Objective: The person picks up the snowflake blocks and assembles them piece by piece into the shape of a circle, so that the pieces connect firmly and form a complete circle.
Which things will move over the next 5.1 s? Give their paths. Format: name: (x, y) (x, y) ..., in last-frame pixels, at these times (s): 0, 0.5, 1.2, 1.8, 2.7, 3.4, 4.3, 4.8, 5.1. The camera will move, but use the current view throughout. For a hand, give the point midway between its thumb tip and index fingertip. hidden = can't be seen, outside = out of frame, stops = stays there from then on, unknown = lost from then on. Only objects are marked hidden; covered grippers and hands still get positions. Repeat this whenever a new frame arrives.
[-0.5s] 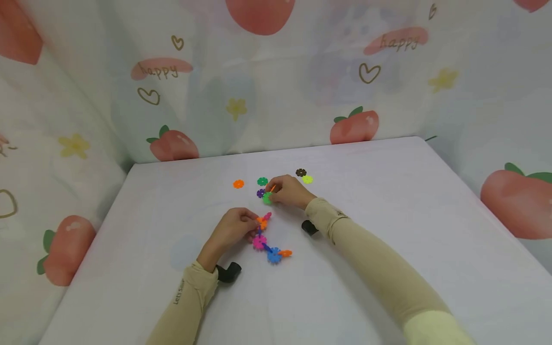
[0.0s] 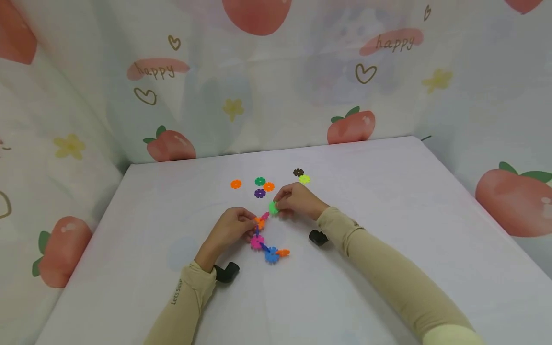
multicolored snowflake block chain: (257, 242) (257, 243) (255, 243) (253, 243) (262, 251) (262, 255) stops
light green snowflake block: (273, 208) (271, 211) (270, 212) (271, 215) (260, 215) (256, 221) stops
right hand: (285, 204) (283, 209) (283, 211) (284, 214) (271, 210) (276, 181) (282, 184) (285, 187) (286, 193)

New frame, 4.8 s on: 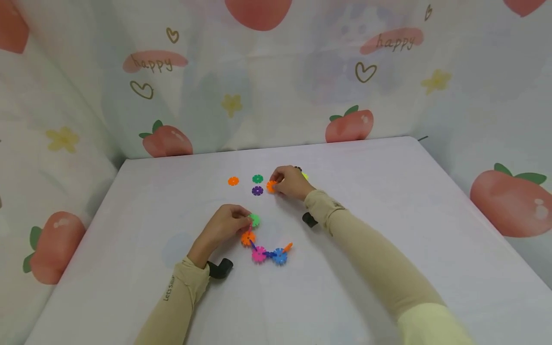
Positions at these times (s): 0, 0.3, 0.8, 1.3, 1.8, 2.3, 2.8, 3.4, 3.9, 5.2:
light green snowflake block: (254, 220) (254, 221) (254, 220) (255, 220) (252, 221) (249, 221) (246, 225) (243, 229) stops
orange snowflake block: (271, 187) (271, 190) (267, 206) (263, 214) (257, 215) (254, 213) (249, 217) stops
orange snowflake block: (233, 181) (233, 181) (233, 181) (233, 181) (233, 181) (233, 181) (233, 181) (231, 180) (237, 182) (258, 209)
right hand: (283, 185) (284, 191) (279, 207) (274, 216) (270, 217) (266, 205) (246, 176) (240, 179) (249, 180) (267, 205)

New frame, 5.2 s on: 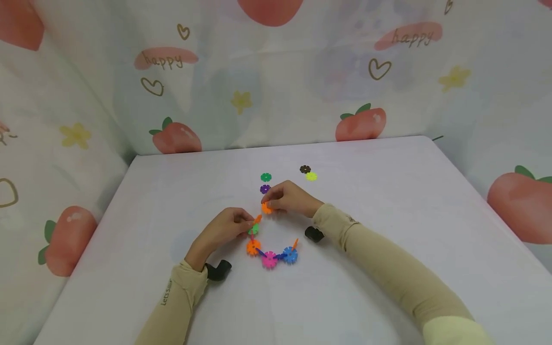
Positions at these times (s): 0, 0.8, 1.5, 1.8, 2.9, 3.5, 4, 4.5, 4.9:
multicolored snowflake block chain: (269, 260) (268, 260) (279, 255) (280, 256) stops
orange snowflake block: (267, 208) (262, 215) (257, 215) (257, 218) stops
purple snowflake block: (265, 189) (265, 189) (265, 189) (265, 189) (266, 190) (276, 200) (272, 212) (265, 215) (263, 215)
right hand: (275, 204) (271, 211) (280, 186) (281, 175) (277, 187) (288, 199) (285, 213) (277, 218) (274, 219)

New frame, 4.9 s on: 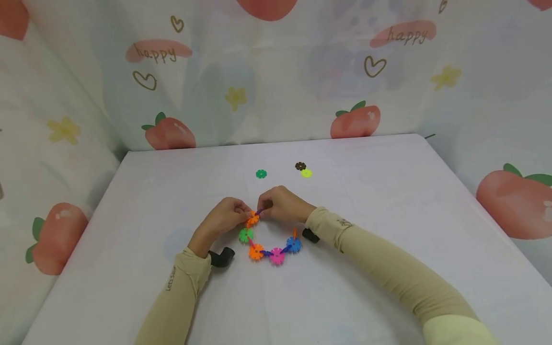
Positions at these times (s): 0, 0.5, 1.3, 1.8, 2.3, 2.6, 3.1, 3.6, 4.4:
teal green snowflake block: (261, 173) (261, 173) (261, 173) (259, 173) (263, 177) (267, 180) (276, 193) (275, 204) (270, 212)
right hand: (270, 216) (273, 215) (272, 173) (269, 172) (274, 175) (278, 178) (286, 189) (287, 201) (281, 210)

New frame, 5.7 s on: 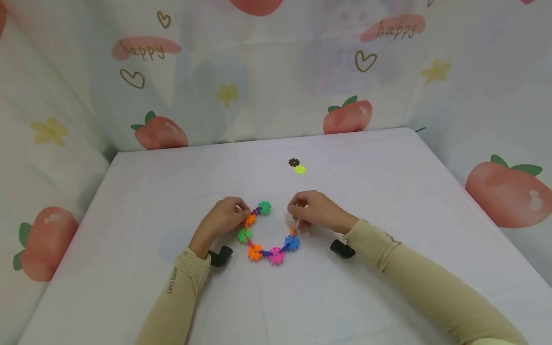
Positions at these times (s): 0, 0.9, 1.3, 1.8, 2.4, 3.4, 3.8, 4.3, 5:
multicolored snowflake block chain: (276, 256) (287, 241) (289, 238) (289, 239) stops
neon yellow snowflake block: (300, 170) (300, 170) (300, 170) (300, 170) (300, 170) (299, 169) (300, 171) (297, 184) (277, 204)
left hand: (260, 214) (260, 217) (260, 217) (261, 215) (260, 215) (269, 201) (272, 204) stops
right hand: (299, 212) (296, 214) (291, 205) (270, 211) (267, 210) (311, 166) (312, 172) (308, 185) (290, 206)

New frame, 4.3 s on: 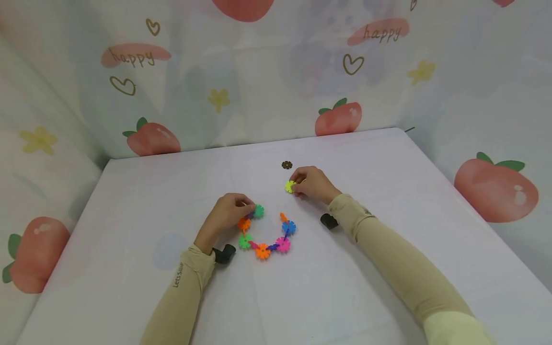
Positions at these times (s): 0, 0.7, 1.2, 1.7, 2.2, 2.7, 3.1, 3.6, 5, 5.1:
neon yellow snowflake block: (290, 186) (269, 206) (263, 210) stops
dark brown snowflake block: (287, 165) (287, 165) (287, 165) (287, 165) (287, 165) (286, 165) (285, 165) (288, 166) (273, 202) (272, 205)
right hand: (301, 186) (283, 208) (277, 211) (276, 213) (274, 213) (287, 164) (297, 162) (301, 164) (286, 200) (285, 202)

